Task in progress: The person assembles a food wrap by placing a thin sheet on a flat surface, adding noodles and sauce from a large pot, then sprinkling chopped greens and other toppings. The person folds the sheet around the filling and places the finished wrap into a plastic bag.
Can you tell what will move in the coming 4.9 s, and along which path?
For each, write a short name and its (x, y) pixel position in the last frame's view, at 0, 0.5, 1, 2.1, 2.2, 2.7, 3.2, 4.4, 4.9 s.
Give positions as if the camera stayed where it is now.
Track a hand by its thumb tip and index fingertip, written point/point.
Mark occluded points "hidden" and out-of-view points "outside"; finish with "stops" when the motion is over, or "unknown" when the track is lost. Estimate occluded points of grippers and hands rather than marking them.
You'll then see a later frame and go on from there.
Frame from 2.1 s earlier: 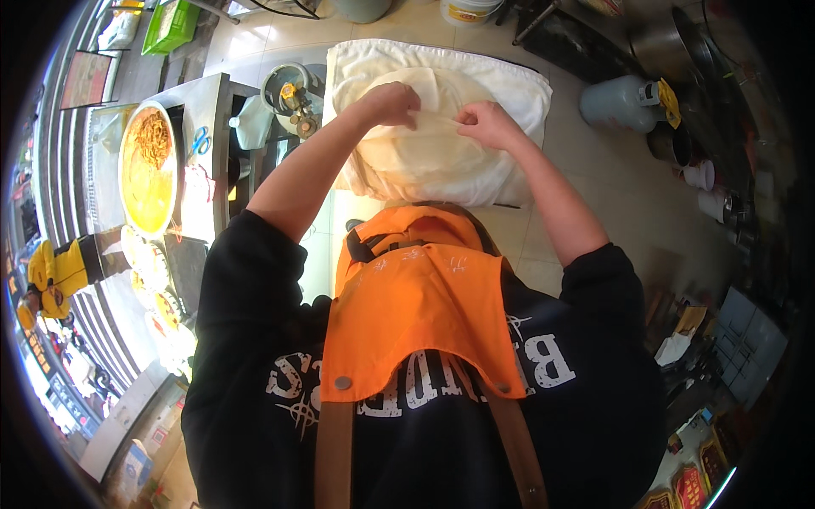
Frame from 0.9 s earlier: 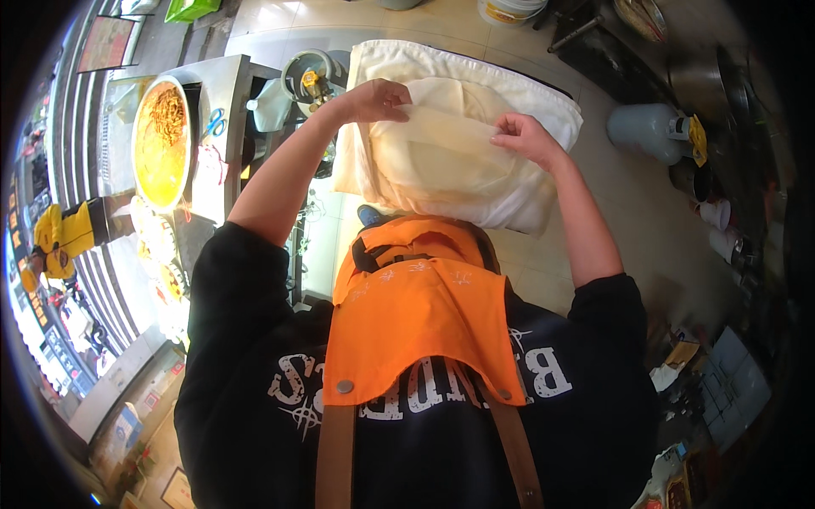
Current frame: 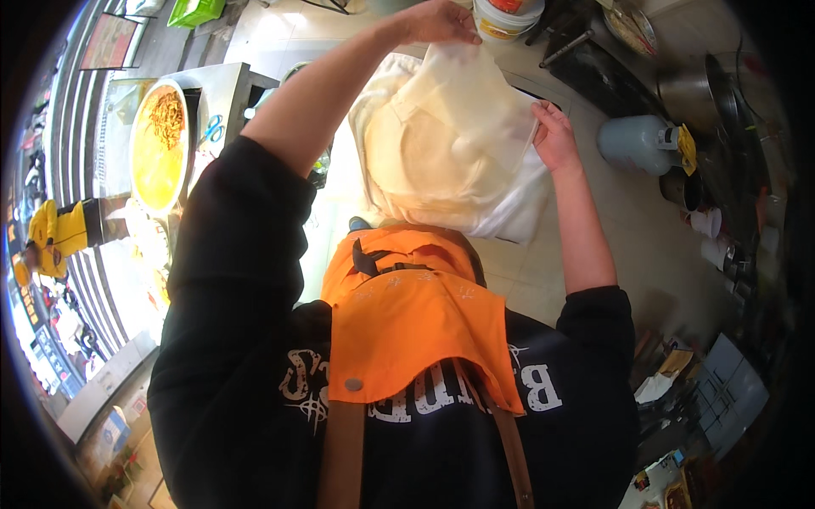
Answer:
thin round wrap sheet: (469, 108) (528, 55) (309, 165) (193, 262) stops
left hand: (477, 44)/(469, 39) outside (255, 219)/(253, 213) (215, 300)/(210, 299) (221, 306)/(216, 304) (206, 288)/(200, 287) (272, 278)/(276, 275) (291, 280)/(292, 282) (240, 285)/(237, 282)
right hand: (536, 106)/(533, 105) (605, 78)/(602, 73) (379, 125)/(375, 121) (209, 255)/(208, 256) (215, 253)/(213, 255) (212, 243)/(211, 241) (363, 260)/(367, 256) (327, 287)/(332, 279) (248, 268)/(250, 266)

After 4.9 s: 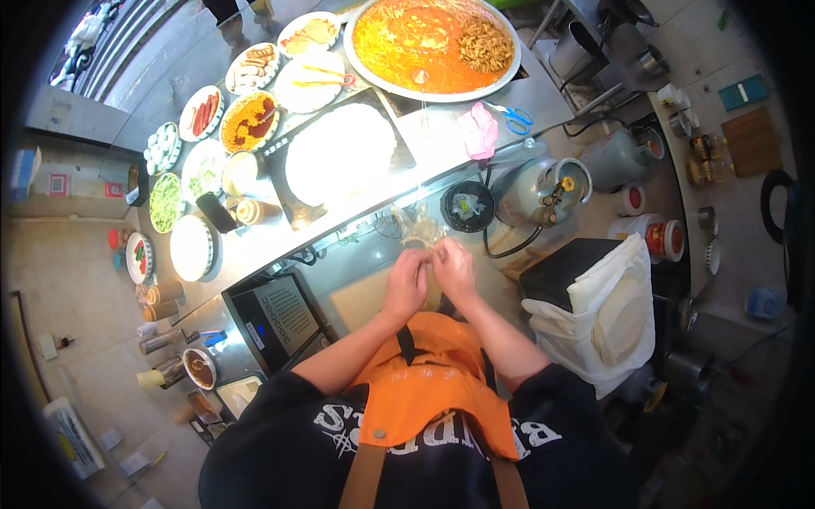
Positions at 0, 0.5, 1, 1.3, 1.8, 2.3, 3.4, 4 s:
red-handled metal tongs: (322, 79) (322, 79) (322, 79) (322, 79) (322, 79) (322, 79) (347, 68) (387, 116)
left hand: (422, 261)/(425, 257) (369, 167)/(408, 163) (330, 132)/(363, 119) (346, 143)/(371, 148) (305, 163)/(340, 152) (320, 133)/(356, 122) (276, 239)/(293, 228) (282, 272)/(297, 263)
right hand: (436, 252)/(439, 253) (399, 210)/(405, 208) (374, 166)/(376, 162) (378, 164)/(382, 162) (352, 191)/(354, 189) (360, 187)/(361, 183) (364, 88)/(363, 85) (403, 131)/(405, 138)

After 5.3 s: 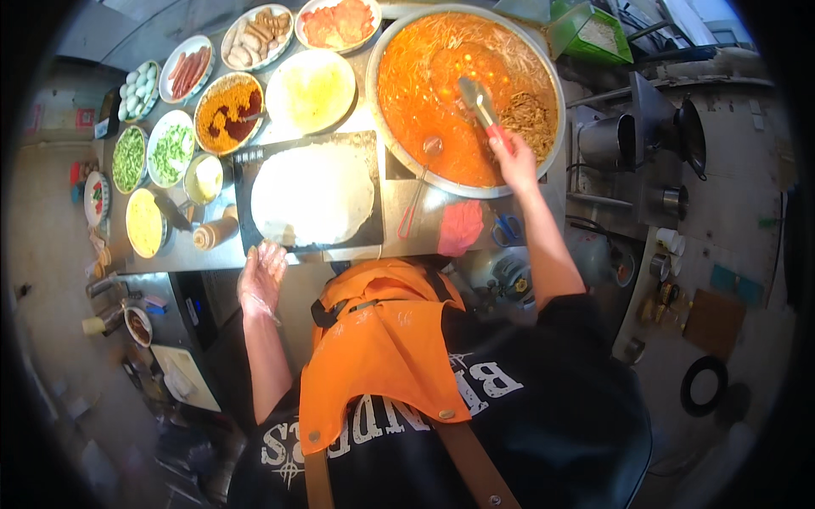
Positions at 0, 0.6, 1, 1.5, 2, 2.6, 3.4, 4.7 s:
red-handled metal tongs: (488, 117) (465, 149) (434, 161) (408, 219) (353, 232) (321, 245) (307, 268) (407, 246)
left hand: (249, 246)/(268, 239) (262, 240)/(279, 234) (245, 257)/(262, 248) (245, 282)/(262, 276) (234, 316)/(248, 306) (232, 327)/(246, 316) (250, 329)/(263, 319) (257, 307)/(269, 295)
right hand: (491, 139)/(499, 134) (487, 169)/(487, 163) (463, 182)/(465, 174) (438, 237)/(438, 227) (391, 243)/(393, 235) (363, 252)/(364, 244) (350, 276)/(350, 263) (430, 265)/(427, 246)

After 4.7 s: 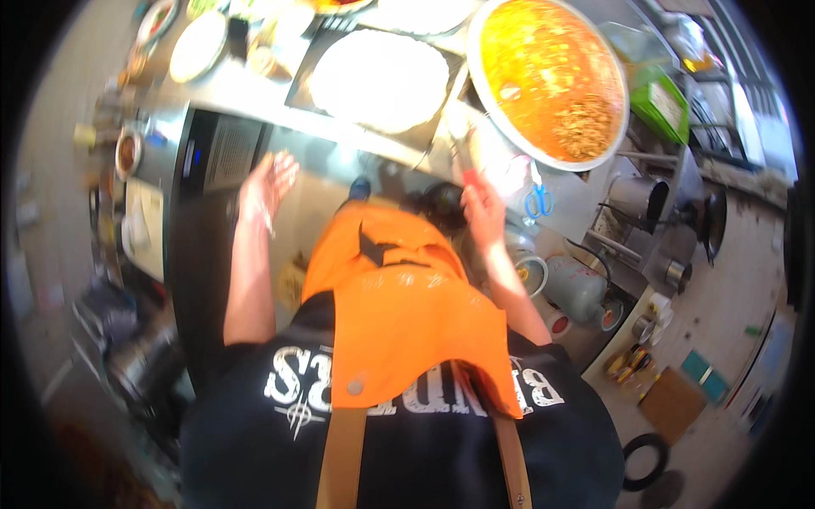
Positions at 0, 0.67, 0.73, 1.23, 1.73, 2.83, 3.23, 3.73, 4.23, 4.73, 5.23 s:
red-handled metal tongs: (462, 150) (565, 109) (568, 103) (560, 68) (559, 76) (571, 78) (564, 95) (436, 15) (398, 83) (409, 92) (408, 98)
small yellow egg: hidden hidden hidden hidden (554, 60) (568, 61) (561, 76) outside (384, 58) (394, 68) (386, 80)
left hand: (268, 158)/(285, 157) (258, 102)/(274, 108) (256, 106)/(273, 112) (260, 131)/(275, 138) (278, 111)/(293, 120) (289, 112)/(303, 119) (294, 105)/(308, 114) (299, 96)/(308, 105) (363, 74)/(368, 62) (396, 73)/(397, 67) (388, 80)/(386, 81)
right hand: (468, 189)/(470, 172) (559, 129)/(570, 130) (566, 120)/(576, 122) (558, 74)/(565, 80) (563, 93)/(569, 91) (573, 93)/(579, 94) (566, 99)/(559, 102) (441, 35)/(450, 30) (408, 112)/(415, 100) (414, 123)/(422, 114) (415, 115)/(418, 109)

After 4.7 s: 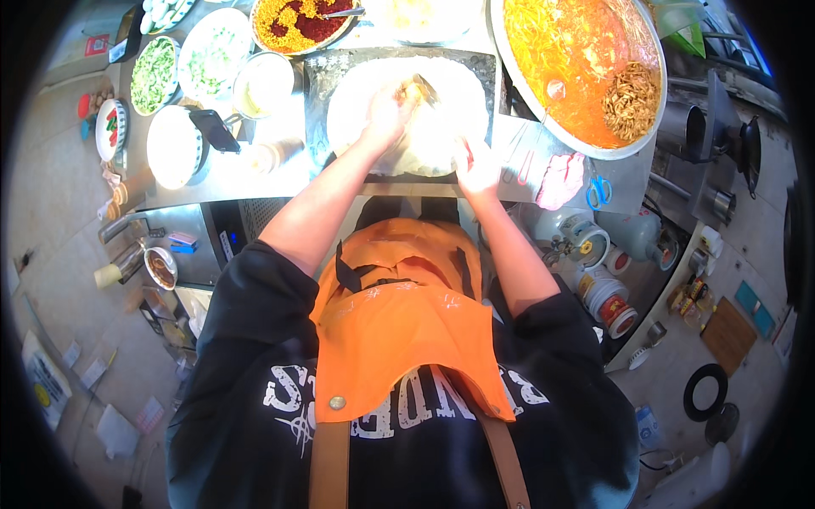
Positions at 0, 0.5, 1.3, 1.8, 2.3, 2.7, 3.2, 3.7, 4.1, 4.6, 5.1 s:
red-handled metal tongs: (439, 112) (443, 123) (431, 146) (439, 122) (439, 130) (430, 145) (431, 147) (473, 111) (590, 140) (573, 95) (548, 51)
small wire-handled strainer ladle: (540, 127) (540, 127) (540, 127) (540, 127) (540, 127) (540, 127) (540, 127) (540, 127) (543, 96) outside (520, 26)
small yellow egg: (414, 90) (412, 108) (412, 123) (402, 128) (397, 130) (403, 125) (402, 128) (435, 114) stops
left hand: (418, 96)/(415, 85) (409, 103)/(407, 104) (402, 130)/(398, 129) (405, 130)/(401, 130) (407, 130)/(405, 129) (405, 130)/(404, 130) (389, 126)/(382, 128) (451, 133)/(444, 142) (522, 111)/(512, 110) (500, 2)/(493, 1) (478, 37)/(472, 40)
right hand: (458, 148)/(462, 134) (458, 142)/(458, 133) (451, 181)/(451, 153) (454, 139)/(457, 124) (457, 154)/(460, 137) (448, 176)/(454, 157) (452, 176)/(456, 153) (489, 154)/(481, 141) (587, 173)/(586, 159) (577, 124)/(584, 116) (559, 75)/(567, 73)

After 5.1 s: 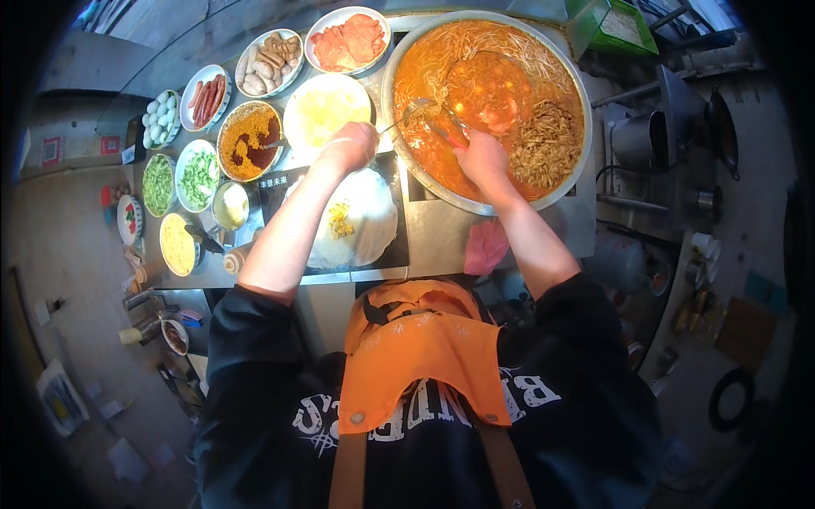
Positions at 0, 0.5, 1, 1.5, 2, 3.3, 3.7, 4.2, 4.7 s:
red-handled metal tongs: (446, 129) (453, 125) (479, 152) (468, 129) (447, 127) (440, 144) (430, 116) (480, 123) (486, 130)
small wire-handled strainer ladle: (397, 122) (397, 119) (390, 122) (383, 123) (393, 143) (392, 106) (387, 95) (391, 114) (402, 142)
bunch of noodles: (424, 111) (421, 105) (418, 103) (414, 103) (418, 115) (416, 73) (408, 66) (415, 83) (427, 110)
left hand: (372, 141)/(372, 143) (389, 136)/(384, 141) (374, 147)/(382, 145) (376, 145)/(378, 151) (388, 162)/(385, 174) (382, 124)/(392, 123) (379, 118)/(389, 118) (381, 132)/(390, 134) (392, 159)/(392, 171)
right hand: (458, 148)/(470, 143) (471, 151)/(476, 134) (498, 176)/(507, 162) (483, 149)/(488, 138) (474, 150)/(484, 135) (459, 155)/(464, 146) (448, 135)/(453, 122) (499, 144)/(504, 132) (508, 157)/(515, 144)

